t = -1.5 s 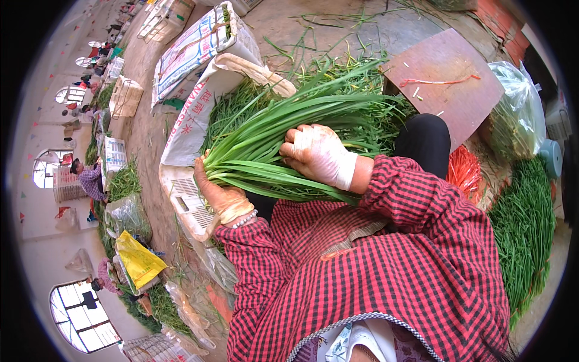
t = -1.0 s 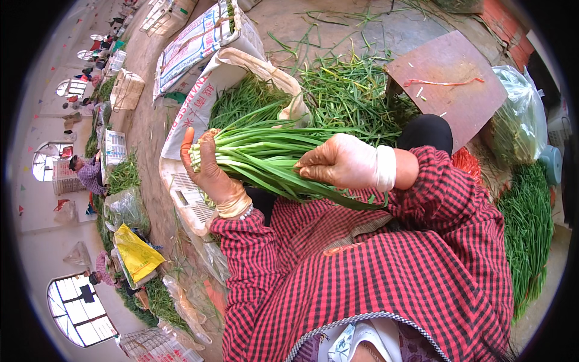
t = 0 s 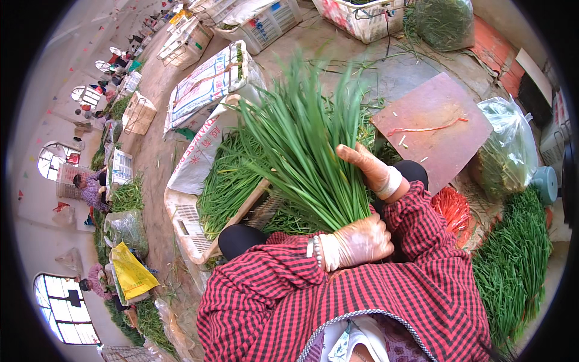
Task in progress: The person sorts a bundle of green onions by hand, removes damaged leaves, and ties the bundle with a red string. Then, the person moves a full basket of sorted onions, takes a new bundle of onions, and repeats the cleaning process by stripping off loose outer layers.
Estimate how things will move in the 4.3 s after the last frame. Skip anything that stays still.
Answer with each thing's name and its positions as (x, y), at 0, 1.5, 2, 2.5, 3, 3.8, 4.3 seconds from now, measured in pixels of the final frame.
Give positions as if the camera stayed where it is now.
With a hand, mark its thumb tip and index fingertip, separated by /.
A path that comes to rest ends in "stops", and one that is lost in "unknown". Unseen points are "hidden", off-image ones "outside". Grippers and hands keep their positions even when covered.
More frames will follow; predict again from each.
bundle of green onions: (317, 163) (324, 195) (329, 196) (330, 199) (321, 206) (310, 196) (305, 202)
left hand: (381, 247)/(377, 244) (372, 264)/(377, 261) (371, 264)/(378, 261) (372, 264)/(381, 260) (352, 250)/(360, 237) (298, 172)/(291, 163) (305, 175)/(299, 146)
right hand: (340, 149)/(324, 141) (352, 213)/(359, 209) (358, 205)/(361, 204) (353, 188)/(356, 185) (369, 114)/(371, 117) (320, 157)/(322, 142) (315, 175)/(315, 170)

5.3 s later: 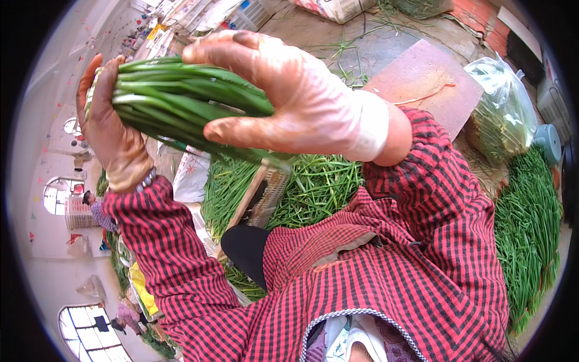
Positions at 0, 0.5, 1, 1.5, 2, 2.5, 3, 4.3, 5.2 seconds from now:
bundle of green onions: (185, 101) (253, 155) (253, 151) (243, 161) (239, 169) (198, 159) (398, 15) (397, 99) (411, 100)
white plastic basket lined with a rice sack: (228, 186) (228, 186) (228, 186) (228, 186) (228, 186) (228, 186) (228, 186) (228, 186) (242, 176)
left hand: (113, 68)/(109, 61) (167, 116)/(174, 118) (163, 151)/(173, 148) (162, 144)/(168, 144) (173, 130)/(169, 130) (150, 123)/(141, 123) outside (278, 142)/(276, 135) (286, 164)/(270, 148)
right hand: (230, 141)/(207, 66) (346, 112)/(337, 108) (344, 82)/(336, 79) (288, 171)/(287, 156) (301, 178)/(305, 182) (325, 158)/(318, 115) (371, 51)/outside (372, 94)/(370, 68) (311, 161)/(306, 147)

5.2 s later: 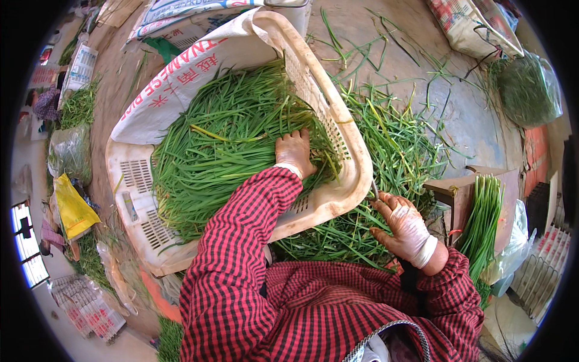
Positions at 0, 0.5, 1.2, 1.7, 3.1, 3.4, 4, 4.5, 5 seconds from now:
bundle of green onions: (271, 149) (239, 150) (188, 206) (146, 336) (418, 248) (396, 271) (356, 317) (294, 328) (298, 339)
white plastic basket lined with a rice sack: (237, 145) (222, 152) stops
left hand: (313, 169)/(302, 131) (237, 156)/(233, 130) (228, 250)/(204, 208) (106, 320)/(100, 285) (403, 264)/(426, 265) (406, 280)/(409, 280) (302, 344)/(305, 316) outside/(275, 351) outside/(290, 341)
right hand: (375, 231)/(377, 202) (356, 213)/(352, 162) (173, 254)/(161, 218) (203, 354)/(119, 342) (424, 293)/(446, 262) (395, 313)/(408, 295) (489, 262)/(471, 238) (435, 226)/(434, 216) (327, 343)/(322, 336)

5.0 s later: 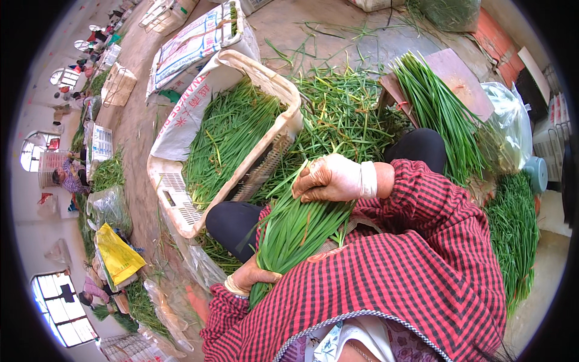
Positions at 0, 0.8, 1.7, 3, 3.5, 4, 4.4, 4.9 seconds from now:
bundle of green onions: (294, 226) (269, 203) (266, 200) (273, 206) (263, 201) (268, 203) (267, 202) (274, 207)
left hand: (283, 279)/(293, 241) (271, 264)/(270, 247) (271, 264)/(270, 248) (265, 264)/(275, 257) (259, 263)/(271, 257) (262, 263)/(278, 256) (260, 263)/(276, 253) (264, 268)/(277, 259)
right hand: (305, 199)/(297, 190) (335, 145)/(333, 136) (298, 176)/(297, 169) (346, 115)/(344, 112) (300, 168)/(298, 147) (341, 125)/(340, 120) (299, 168)/(303, 158) (342, 141)/(343, 133)

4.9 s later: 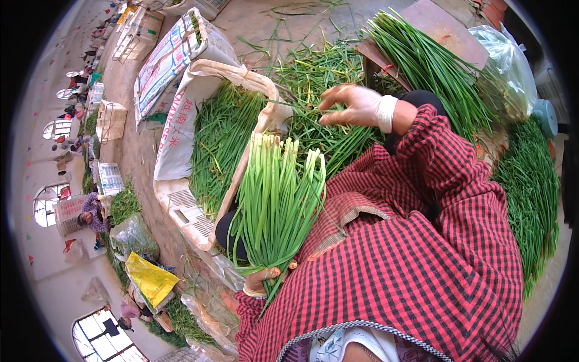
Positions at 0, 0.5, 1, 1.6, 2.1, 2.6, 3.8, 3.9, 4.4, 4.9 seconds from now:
bundle of green onions: (274, 208) (266, 212) (285, 210) (293, 212) (290, 214) (280, 243) (268, 217) (266, 217) (275, 227) (284, 230)
left hand: (275, 271)/(288, 259) (273, 274)/(279, 260) (278, 269)/(271, 247) (276, 268)/(266, 241) (265, 267)/(259, 235) (259, 268)/(259, 237) (237, 259)/(236, 240) (234, 259)/(233, 241) (238, 257)/(238, 246) (247, 253)/(249, 244)
right hand: (326, 126)/(327, 116) (308, 127)/(302, 111) (318, 154)/(309, 146) (336, 146)/(336, 141) (340, 154)/(335, 147) (285, 234)/(276, 225) (312, 157)/(311, 160) (330, 127)/(327, 127) (330, 125)/(327, 119) (313, 180)/(315, 172)

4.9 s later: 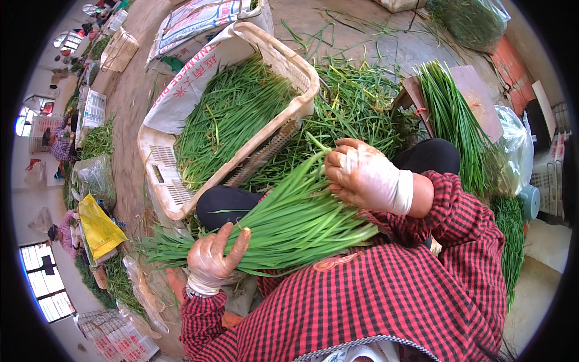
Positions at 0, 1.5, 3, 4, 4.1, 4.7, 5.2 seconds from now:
bundle of green onions: (289, 224) (248, 182) (290, 186) (294, 200) (295, 202) (302, 204) (295, 209)
left hand: (234, 237)/(246, 228) (248, 242)/(237, 220) (278, 241)/(284, 221) (267, 259)/(282, 250) (271, 257)/(287, 244) (281, 259)/(292, 231) (266, 264)/(285, 232)
right hand: (336, 183)/(341, 176) (359, 167)/(355, 154) (544, 126)/(530, 129) (350, 157)/(336, 152) (369, 154)/(345, 141) (365, 129)/(364, 125) (424, 79)/(421, 78)

